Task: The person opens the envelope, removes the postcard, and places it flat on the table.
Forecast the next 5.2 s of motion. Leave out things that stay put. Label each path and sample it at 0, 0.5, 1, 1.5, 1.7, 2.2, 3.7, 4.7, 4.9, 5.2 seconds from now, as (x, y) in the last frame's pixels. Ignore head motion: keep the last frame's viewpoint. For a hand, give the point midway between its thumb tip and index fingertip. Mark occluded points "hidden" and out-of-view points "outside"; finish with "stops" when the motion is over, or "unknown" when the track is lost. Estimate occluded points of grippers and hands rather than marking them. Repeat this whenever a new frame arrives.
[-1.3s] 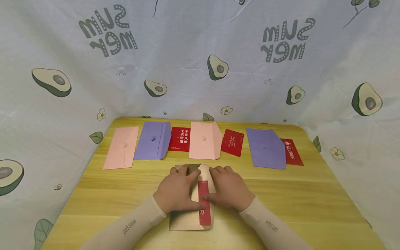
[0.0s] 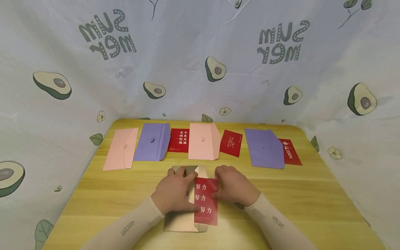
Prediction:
gold envelope: (184, 200) (155, 208) (132, 207) (124, 207) (124, 206) (137, 201) stops
red postcard with three rows of white characters: (206, 201) (202, 202) (181, 199) (173, 197) (173, 197) (173, 198) (178, 201) stops
pink envelope: (122, 149) (122, 149) (122, 149) (122, 149) (122, 149) (122, 149) (114, 146) (160, 146) (182, 160) (199, 170)
left hand: (205, 192) (177, 199) (158, 198) (153, 196) (152, 198) (147, 168) (124, 141) (168, 144) (190, 161) (207, 175)
right hand: (223, 191) (219, 192) (199, 187) (190, 184) (190, 185) (193, 188) (207, 195) (217, 170) (226, 163) (228, 164)

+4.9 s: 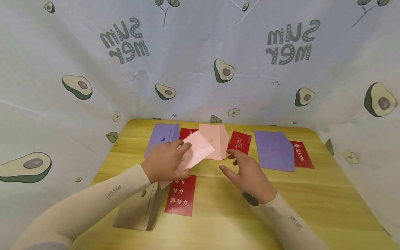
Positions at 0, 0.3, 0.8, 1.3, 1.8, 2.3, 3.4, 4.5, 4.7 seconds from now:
pink envelope: (187, 157) (203, 167) (219, 188) (221, 190) (219, 197) (215, 199) stops
left hand: (195, 158) (210, 173) (225, 190) (214, 206) (197, 210) (217, 205) (221, 205) stops
right hand: (230, 162) (232, 163) (239, 165) (241, 166) (234, 171) (228, 172) (224, 185) (222, 195) (222, 195)

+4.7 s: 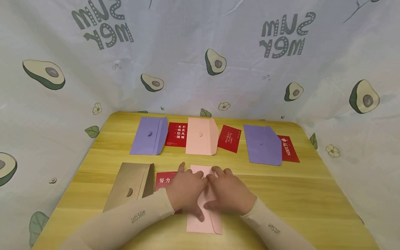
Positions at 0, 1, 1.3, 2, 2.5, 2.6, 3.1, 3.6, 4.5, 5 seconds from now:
left hand: (213, 202) (211, 202) (211, 202) (210, 202) (210, 202) (210, 203) (209, 203) (209, 204) (212, 202) (222, 194)
right hand: (213, 193) (213, 192) (213, 191) (215, 190) (218, 189) (220, 189) (230, 190) stops

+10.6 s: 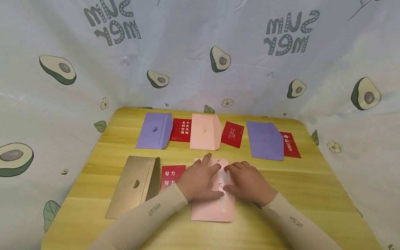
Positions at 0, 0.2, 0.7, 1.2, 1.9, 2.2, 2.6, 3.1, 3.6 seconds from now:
white postcard with dark characters: (224, 190) (224, 190) (227, 190) (230, 191) (252, 192) (252, 189) stops
right hand: (232, 179) (235, 179) (237, 180) (243, 181) (265, 183) stops

